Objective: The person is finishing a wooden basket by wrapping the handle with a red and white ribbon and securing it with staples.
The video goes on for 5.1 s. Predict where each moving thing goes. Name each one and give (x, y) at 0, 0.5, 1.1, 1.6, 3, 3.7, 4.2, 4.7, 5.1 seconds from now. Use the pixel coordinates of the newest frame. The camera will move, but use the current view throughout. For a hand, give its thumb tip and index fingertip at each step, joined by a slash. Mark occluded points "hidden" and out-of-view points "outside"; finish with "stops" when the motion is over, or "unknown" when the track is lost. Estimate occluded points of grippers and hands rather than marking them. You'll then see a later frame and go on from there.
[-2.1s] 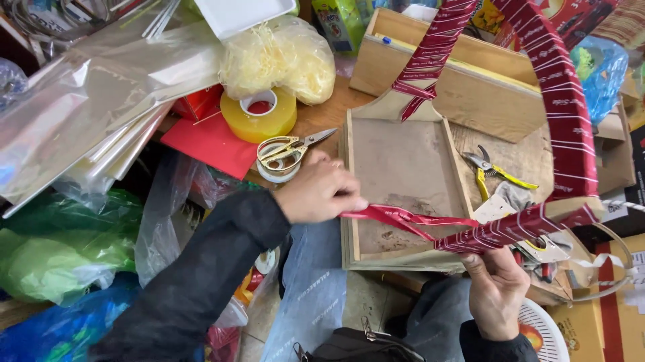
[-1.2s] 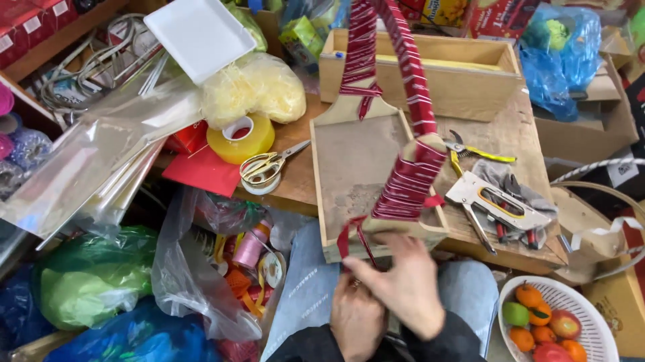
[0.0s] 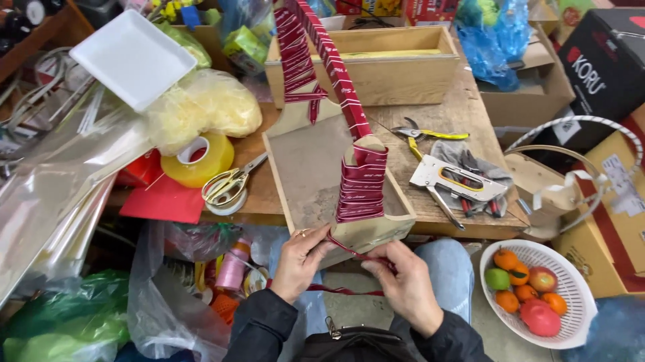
wooden basket with handle: (322, 181) (321, 180) (318, 178) (319, 177) (367, 157) (367, 164) (349, 150) (332, 154) (330, 156)
red and white ribbon: (359, 206) (358, 208) (358, 206) (357, 214) (365, 172) (361, 179) (363, 184) (376, 200) (381, 203)
left hand: (332, 245)/(334, 224) (333, 243)/(334, 224) (337, 242)/(337, 226) (336, 252)/(335, 222) (381, 183)/(373, 188) (371, 189)/(367, 179) (366, 190)/(368, 180) (370, 188)/(373, 177) (371, 188)/(371, 186)
right hand: (365, 263)/(370, 262) (370, 281)/(378, 281) (303, 299)/(310, 300) (319, 309)/(324, 306) (321, 278)/(329, 282) (425, 252)/(429, 254) (401, 164)/(409, 159) (371, 170)/(369, 159) (368, 168)/(374, 167)

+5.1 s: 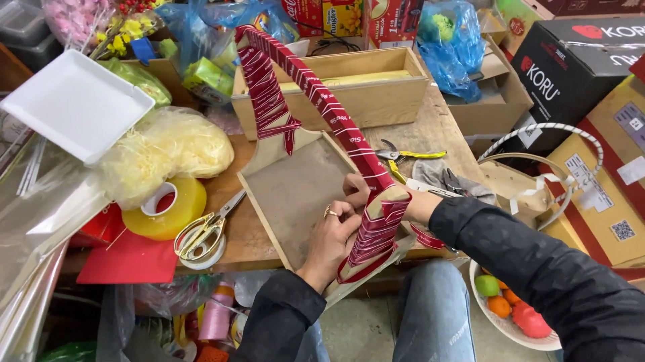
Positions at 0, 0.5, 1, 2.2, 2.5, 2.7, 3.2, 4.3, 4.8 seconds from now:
wooden basket with handle: (312, 201) (310, 204) (307, 211) (312, 220) (319, 224) (319, 224) (322, 223) (344, 212) (344, 209)
red and white ribbon: (371, 244) (367, 237) (362, 237) (357, 240) (358, 238) stops
left hand: (359, 230)/(360, 229) (349, 241)/(349, 239) (299, 254)/(289, 259) (375, 303)/(367, 309) (397, 305)/(386, 299) (393, 316)/(384, 306) (356, 279)/(346, 261) (372, 265)/(359, 255) (371, 264)/(358, 263)
right hand: (353, 205)/(359, 203) (381, 255)/(381, 245) (381, 252)/(379, 245) (388, 259)/(392, 243) (363, 295)/(371, 292) (372, 283)/(384, 289) (421, 272)/(416, 270) (441, 259)/(432, 279) (439, 280)/(427, 259)

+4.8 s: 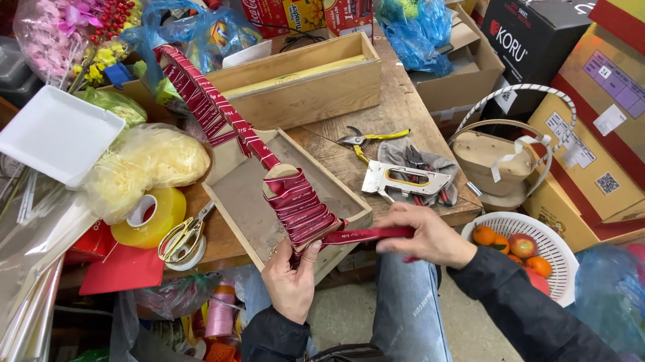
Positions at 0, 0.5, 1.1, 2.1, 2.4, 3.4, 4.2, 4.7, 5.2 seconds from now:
wooden basket with handle: (277, 196) (274, 197) (268, 198) (265, 196) (271, 191) (261, 200) (262, 209) stops
red and white ribbon: (307, 223) (307, 223) (310, 224) (311, 231) (308, 232) (318, 228) (328, 231) (325, 234) (317, 238)
left hand: (316, 245)/(307, 246) (315, 246)/(306, 244) (313, 247)/(302, 255) (314, 252)/(305, 251) (308, 252)/(305, 250) (304, 227)/(299, 230) (279, 241)/(282, 236) (264, 256)/(259, 256) (269, 278)/(258, 286)
right hand: (381, 252)/(372, 234) (375, 241)/(369, 225) (363, 200)/(366, 201) (333, 204)/(341, 197) (323, 204)/(328, 199) (328, 235)/(324, 223) (342, 229)/(339, 220) (339, 230)/(336, 222) (335, 231)/(331, 222)

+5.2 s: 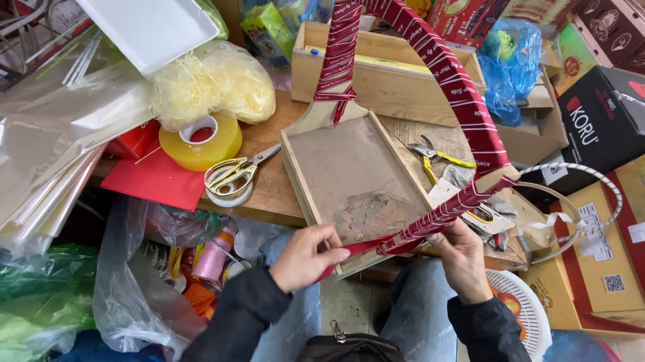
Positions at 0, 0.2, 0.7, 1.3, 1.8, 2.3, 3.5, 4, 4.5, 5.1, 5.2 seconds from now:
wooden basket with handle: (358, 181) (358, 185) (371, 187) (384, 189) (385, 192) (385, 192) (385, 192) (393, 188) (422, 180) (421, 174) (431, 166)
red and white ribbon: (413, 233) (411, 235) (413, 231) (413, 231) (416, 228) (424, 228) (423, 228) (423, 227) (423, 221) (408, 230) (414, 229)
left hand: (348, 252)/(335, 256) (353, 264)/(340, 272) (387, 284)/(376, 295) (404, 278)/(400, 286) (404, 275)/(399, 283) (391, 272)/(384, 253) (398, 261)/(396, 242) (396, 263)/(391, 246) (432, 244)/(417, 232) (430, 250)/(413, 218) (441, 245)/(434, 212)
right hand: (430, 233)/(427, 223) (430, 233)/(427, 223) (428, 233)/(427, 226) (398, 287)/(400, 271) (403, 290)/(414, 274) (416, 294)/(414, 291) (436, 296)/(431, 289) (450, 243)/(448, 241) (465, 237)/(461, 236) (443, 224)/(437, 226) (445, 223)/(437, 225)

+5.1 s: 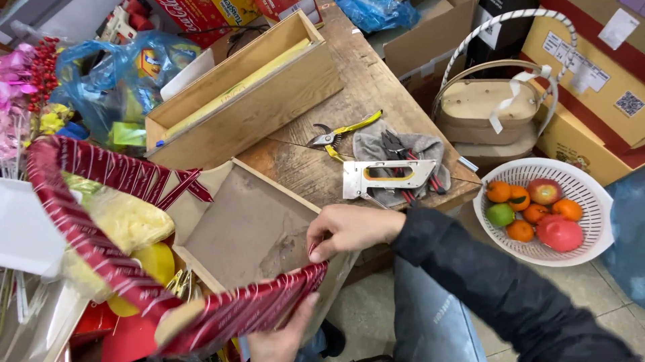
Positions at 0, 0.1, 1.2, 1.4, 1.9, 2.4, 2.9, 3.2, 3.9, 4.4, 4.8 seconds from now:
wooden basket with handle: (257, 231) (256, 220) (243, 224) (240, 232) (239, 247) (246, 252) (246, 253) (244, 246) (202, 304) (187, 318) (203, 286)
red and white ribbon: (277, 297) (278, 301) (323, 306) (330, 311) (346, 329) (354, 334) (352, 330) (344, 314) (250, 298) (94, 323) (136, 280)
silver staple gun: (387, 176) (387, 176) (382, 173) (379, 168) (391, 268) (385, 270) (387, 267) (375, 166) (393, 159) (391, 155) (394, 153)
left hand: (314, 296)/(282, 275) (314, 289)/(298, 253) (309, 291)/(311, 268) (306, 295)/(307, 273) (303, 333)/(310, 297) (311, 334)/(310, 304) (315, 334)/(315, 302) (308, 327)/(310, 287) outside/(15, 180) (63, 168)/(37, 193) (40, 170)/(92, 156)
right hand: (312, 260)/(317, 259) (311, 258)/(316, 258) (376, 229)/(372, 174) (382, 203)/(382, 171) (386, 257)/(384, 268) (348, 286)/(370, 260) (347, 278)/(379, 275) (374, 195)/(371, 168) (389, 207)/(389, 181) (402, 216)/(407, 196) (402, 204)/(402, 182)

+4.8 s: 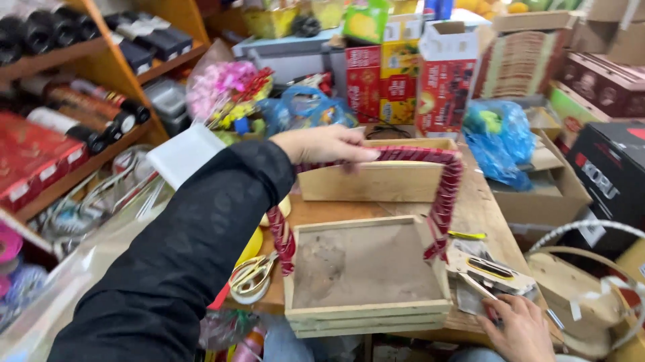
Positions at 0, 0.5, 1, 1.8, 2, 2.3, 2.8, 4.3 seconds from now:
wooden basket with handle: (363, 266) (365, 265) (365, 269) (379, 249) (381, 249) (381, 248) (379, 247) (382, 261)
red and white ribbon: (282, 239) (309, 216) (309, 216) (309, 216) (309, 216) (309, 216) (309, 216) (320, 226)
silver staple gun: (489, 274) (497, 268) (492, 272) (499, 255) (504, 259) (503, 244) (488, 247) (488, 247)
left hand: (373, 153)/(370, 158) (290, 245)/(258, 214) (288, 248)/(268, 237) (327, 270)/(302, 266) (327, 272)/(304, 267) (327, 271)/(302, 269) (309, 251)/(288, 240) (222, 206)/(249, 188)
right hand: (479, 319)/(486, 301) (481, 301)/(487, 275) (468, 296)/(482, 266) (475, 267)/(474, 255) (488, 292)/(473, 266) (477, 254)/(474, 240) (483, 146)/(485, 142) (375, 139)/(414, 152)

